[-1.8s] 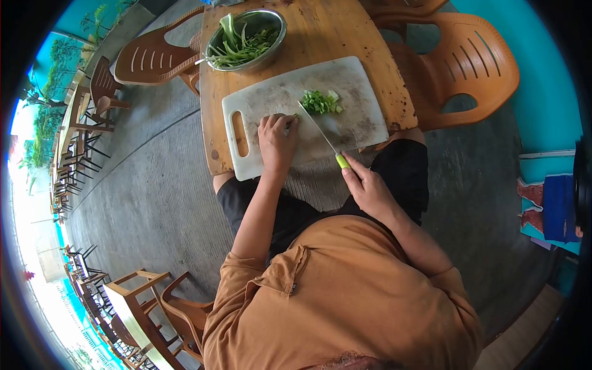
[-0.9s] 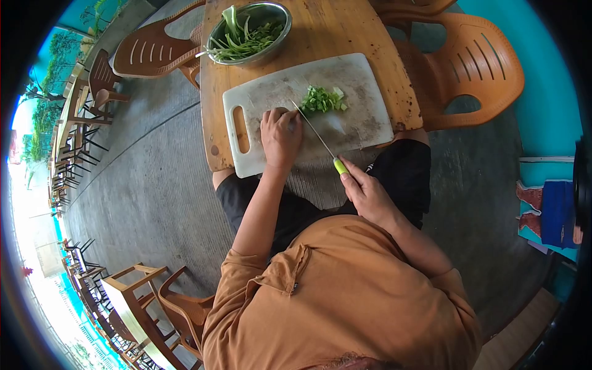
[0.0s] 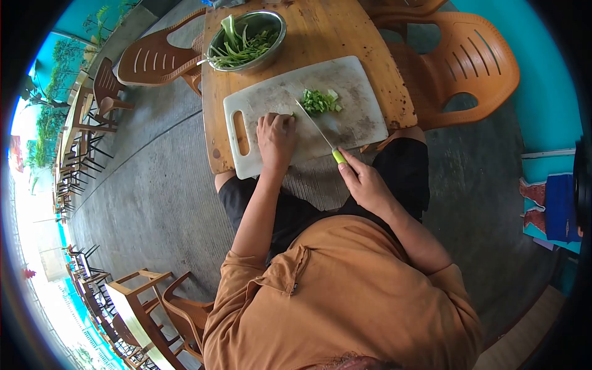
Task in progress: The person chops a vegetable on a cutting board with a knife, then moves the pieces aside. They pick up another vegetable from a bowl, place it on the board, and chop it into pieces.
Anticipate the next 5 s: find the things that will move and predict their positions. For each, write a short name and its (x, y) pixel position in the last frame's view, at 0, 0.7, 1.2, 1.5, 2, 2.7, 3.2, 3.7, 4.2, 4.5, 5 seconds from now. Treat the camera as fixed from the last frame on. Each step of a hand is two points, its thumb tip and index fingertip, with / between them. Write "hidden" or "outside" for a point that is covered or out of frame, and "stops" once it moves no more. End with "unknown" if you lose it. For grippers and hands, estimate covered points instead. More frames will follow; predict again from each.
kitchen knife with green handle: (327, 141) (324, 145) (317, 141) (314, 136) (321, 140) (311, 141) (336, 128) (361, 118) (353, 121) (351, 127) (359, 94)
left hand: (291, 117)/(288, 115) (295, 116)/(293, 112) (294, 116)/(292, 113) (294, 118)/(291, 114) (293, 118)/(289, 115) (290, 118)/(288, 116) (295, 109)/(293, 107) (297, 114)/(293, 107) (308, 105)/(298, 100) (312, 83)/(302, 81) (304, 84)/(301, 79)
right hand: (340, 163)/(340, 148) (339, 167)/(338, 153) (331, 163)/(331, 148) (327, 159)/(328, 140) (337, 163)/(335, 149) (325, 166)/(325, 148) (351, 155)/(343, 143) (376, 139)/(367, 138) (370, 146)/(364, 136) (373, 150)/(364, 148) (378, 122)/(372, 121)

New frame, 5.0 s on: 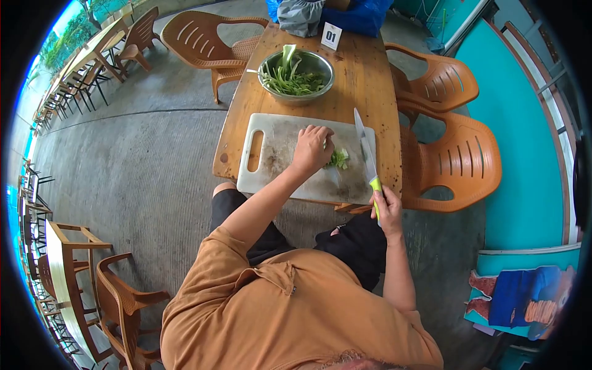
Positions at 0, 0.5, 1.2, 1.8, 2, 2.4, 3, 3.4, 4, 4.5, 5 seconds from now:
kitchen knife with green handle: (369, 163) (368, 142) (368, 142) (369, 142) (368, 141) (368, 140) (368, 141) (365, 145) (328, 189) (333, 185) (358, 161)
bok choy leaf with pale stalk: hidden (290, 56) (296, 64) (289, 58) (285, 52) (287, 34) (287, 74) (277, 147) (275, 137) (282, 147) (260, 149)
left hand: (330, 137)/(330, 132) (296, 76)/(290, 77) (297, 53)/(285, 44) (291, 43)/(280, 36) (289, 37)/(279, 35) (279, 16)/(275, 17) (286, 41)/(293, 42) (296, 127)/(299, 122) (289, 111)/(294, 103) (299, 134)/(300, 125) (297, 140)/(303, 131)
right hand: (375, 189)/(370, 187) (367, 168)/(366, 158) (367, 167)/(368, 159) (367, 167)/(368, 163) (367, 167)/(367, 163) (367, 166)/(368, 157) (366, 165)/(365, 162) (367, 173)/(369, 164) (335, 214)/(338, 200) (342, 211)/(343, 199) (365, 190)/(363, 177)

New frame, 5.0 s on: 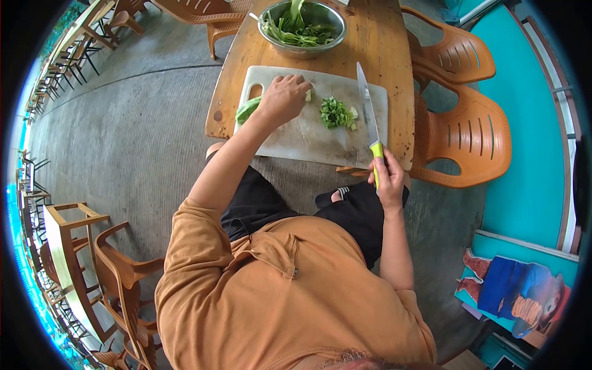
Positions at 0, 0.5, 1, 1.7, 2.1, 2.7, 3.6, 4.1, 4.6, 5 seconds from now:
kitchen knife with green handle: (371, 124) (366, 116) (367, 116) (372, 91) (365, 85) (371, 85) (361, 88) (373, 93) (366, 88) (379, 88)
pile of chopped greens: (337, 114) (337, 114) (337, 114) (337, 114) (337, 114) (337, 114) (337, 114) (338, 114) (347, 107) (363, 104)
bok choy leaf with pale stalk: (259, 105) (271, 105) stops
left hand: (302, 96)/(309, 86) (321, 107)/(322, 101) (321, 102)/(318, 99) (343, 101)/(343, 106) (341, 101)/(341, 106) (335, 96)/(338, 103) (308, 109)/(299, 111) (337, 124)/(318, 98) (345, 119)/(336, 105) (361, 114)/(352, 98)
right hand: (376, 156)/(375, 142) (370, 144)/(371, 131) (369, 144)/(370, 132) (358, 116)/(364, 108) (350, 108)/(355, 100) (356, 106)/(361, 103) (352, 107)/(355, 104) (367, 109)/(370, 109) (360, 102)/(362, 104) (374, 101)/(374, 101)

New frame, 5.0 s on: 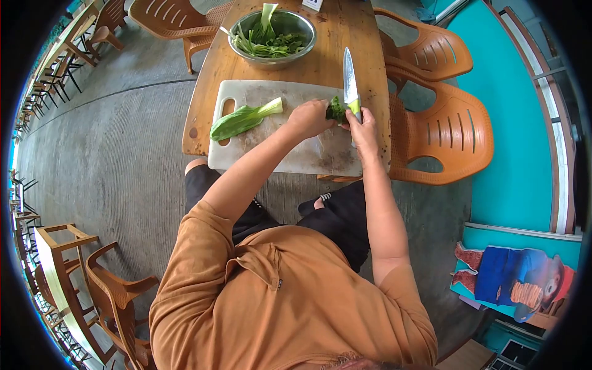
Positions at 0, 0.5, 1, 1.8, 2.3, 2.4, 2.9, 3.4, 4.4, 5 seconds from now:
kitchen knife with green handle: (352, 93) (359, 96) (343, 133) (337, 140) (331, 152) (331, 154) (316, 160) (312, 162) (311, 160) (307, 161)
bok choy leaf with pale stalk: (244, 118) (244, 118) (244, 118) (244, 118) (254, 123) (260, 129) (265, 134) stops
left hand: (334, 121)/(324, 105) (314, 105)/(310, 90) (271, 119)/(267, 113) (291, 150)/(290, 139) (281, 117)/(280, 104) (288, 125)/(286, 111) (295, 125)/(292, 118) stops
right hand: (346, 106)/(347, 106) (353, 112)/(356, 112) (343, 161)/(343, 160) (336, 170)/(336, 167) (332, 181)/(333, 176) (332, 183)/(333, 176) (322, 192)/(328, 172) (317, 194)/(325, 173) (315, 189)/(321, 172) (307, 190)/(319, 167)

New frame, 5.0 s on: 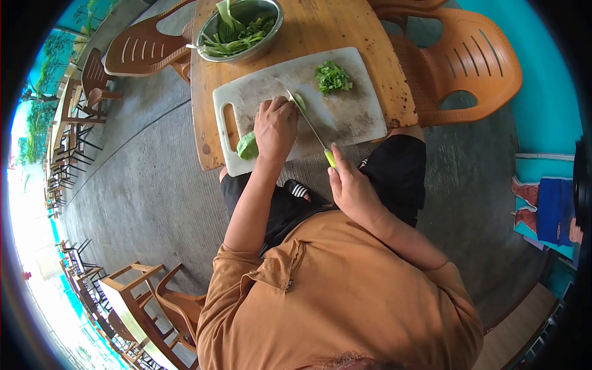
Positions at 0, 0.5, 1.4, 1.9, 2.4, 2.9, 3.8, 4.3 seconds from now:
right hand: (329, 170)/(335, 142) (333, 169)/(337, 144) (330, 171)/(334, 148) (324, 166)/(329, 139) (336, 164)/(340, 140) (329, 172)/(333, 148) (324, 169)/(329, 144) (335, 159)/(340, 135)

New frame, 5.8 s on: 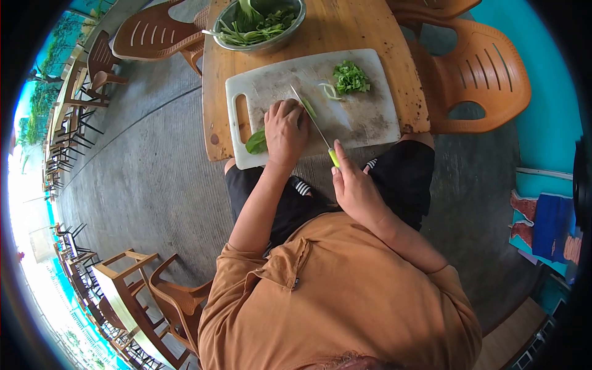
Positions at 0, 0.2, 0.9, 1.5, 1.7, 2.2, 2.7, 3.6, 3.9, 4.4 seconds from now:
kitchen knife with green handle: (322, 136) (328, 138) (333, 140) (330, 138) (328, 135) (327, 138) (330, 140) (325, 139) (320, 131) (340, 135)
right hand: (332, 169)/(339, 137) (339, 173)/(346, 141) (344, 171)/(348, 141) (342, 171)/(346, 143) (339, 167)/(343, 140) (340, 171)/(346, 140) (342, 171)/(346, 143) (336, 172)/(342, 142) (330, 162)/(336, 132) (350, 166)/(354, 138)

